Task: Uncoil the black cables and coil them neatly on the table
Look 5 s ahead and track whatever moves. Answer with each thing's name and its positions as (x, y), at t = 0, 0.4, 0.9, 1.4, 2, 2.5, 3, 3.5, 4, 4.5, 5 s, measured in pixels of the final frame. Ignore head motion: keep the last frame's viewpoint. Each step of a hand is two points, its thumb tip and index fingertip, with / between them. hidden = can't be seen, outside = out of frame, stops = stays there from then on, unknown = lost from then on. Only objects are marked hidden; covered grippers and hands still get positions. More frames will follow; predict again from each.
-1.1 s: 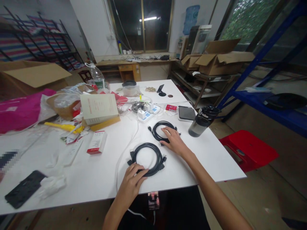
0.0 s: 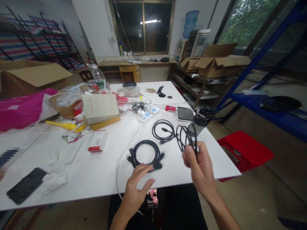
black HDMI cable: (187, 139) (164, 177) (188, 171) (182, 180) (155, 180) (150, 157) (146, 155) stops
black HDMI cable: (164, 131) (164, 131) (164, 131) (164, 131) (164, 131) (164, 131) (164, 131) (163, 130) (170, 127) (183, 121) (188, 168)
left hand: (152, 178)/(153, 167) (164, 177)/(166, 167) (81, 183)/(89, 167) (99, 182)/(106, 171) (140, 175)/(146, 169) (134, 155)/(143, 152) (138, 160)/(138, 151) (140, 164)/(143, 159) (141, 164)/(144, 161) (142, 166)/(144, 161) (190, 208)/(185, 193)
right hand: (188, 147)/(188, 151) (175, 192)/(165, 185) (298, 205)/(282, 200) (256, 202)/(237, 191) (163, 215)/(150, 208) (155, 173)/(148, 168) (148, 172)/(147, 164) (161, 142)/(163, 138) (163, 132)/(167, 132) (196, 117)/(192, 125) (195, 167)/(192, 175)

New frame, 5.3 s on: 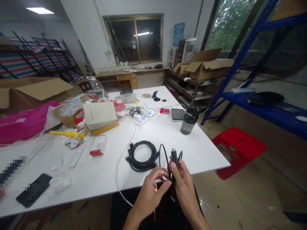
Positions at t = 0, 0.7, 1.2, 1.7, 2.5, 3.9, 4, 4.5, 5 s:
black HDMI cable: (170, 164) (174, 164) (180, 161) (181, 158) (165, 151) (165, 141) (166, 138) (168, 135) (168, 135)
left hand: (169, 180)/(170, 180) (138, 167)/(140, 160) (93, 163)/(97, 158) (110, 163)/(112, 160) (148, 152)/(150, 151) (133, 159)/(131, 153) stops
right hand: (172, 164)/(169, 162) (210, 160)/(200, 156) unknown

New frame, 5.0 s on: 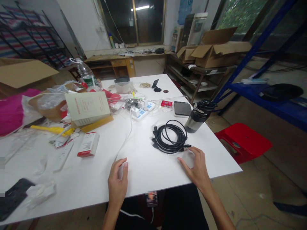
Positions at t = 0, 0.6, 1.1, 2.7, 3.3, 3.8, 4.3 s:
black HDMI cable: (171, 135) (171, 135) (171, 135) (183, 114) (197, 135) (173, 170) (193, 172)
left hand: (127, 164)/(127, 160) (126, 164)/(126, 161) (126, 164)/(127, 161) (125, 166)/(126, 162) (144, 180)/(140, 163) (158, 217)/(159, 203) (162, 205)/(160, 189)
right hand: (180, 158)/(188, 147) (181, 158)/(189, 149) (181, 157)/(189, 149) (189, 111)/(186, 120) (296, 166)/(244, 173) (201, 172)/(191, 176) (243, 205)/(223, 215)

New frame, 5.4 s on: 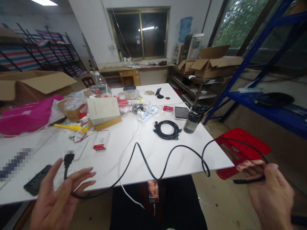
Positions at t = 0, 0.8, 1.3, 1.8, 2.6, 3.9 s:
black HDMI cable: (167, 130) (167, 130) (167, 130) (167, 130) (167, 128) (178, 120)
black HDMI cable: (166, 163) (155, 155) (153, 157) (148, 152) (148, 149) (148, 149)
right hand: (268, 162)/(254, 164) (162, 175)/(150, 168) (153, 172)/(146, 164) (153, 158)/(153, 145) (167, 137)/(166, 134) (184, 117)/(185, 120)

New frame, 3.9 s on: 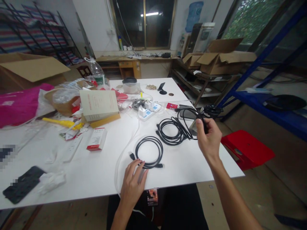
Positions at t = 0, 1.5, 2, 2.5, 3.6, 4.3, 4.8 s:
black HDMI cable: (188, 123) hidden hidden (213, 171) (165, 197) (151, 161) (148, 154)
left hand: (145, 170)/(146, 163) (176, 133)/(173, 127) (178, 143)/(175, 129) (138, 171)/(139, 152) (152, 182)/(149, 163) (143, 161)/(141, 156) (146, 170)/(148, 161)

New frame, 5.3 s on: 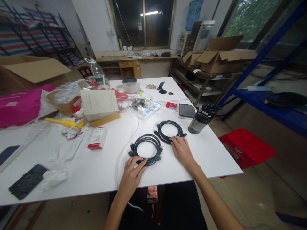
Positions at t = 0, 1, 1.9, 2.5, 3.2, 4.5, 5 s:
black HDMI cable: (170, 131) (184, 116) (159, 168) (188, 171) (148, 179) (145, 156) (147, 156)
left hand: (145, 167)/(148, 159) (144, 167)/(146, 158) (147, 170)/(151, 161) (59, 183)/(85, 168) (133, 167)/(141, 158) (134, 151)/(126, 147) (141, 161)/(136, 147)
right hand: (172, 143)/(168, 139) (190, 111)/(192, 111) (187, 184)/(179, 178) (282, 186)/(272, 185) (168, 211)/(155, 209) (162, 191)/(152, 182) (162, 191)/(154, 180)

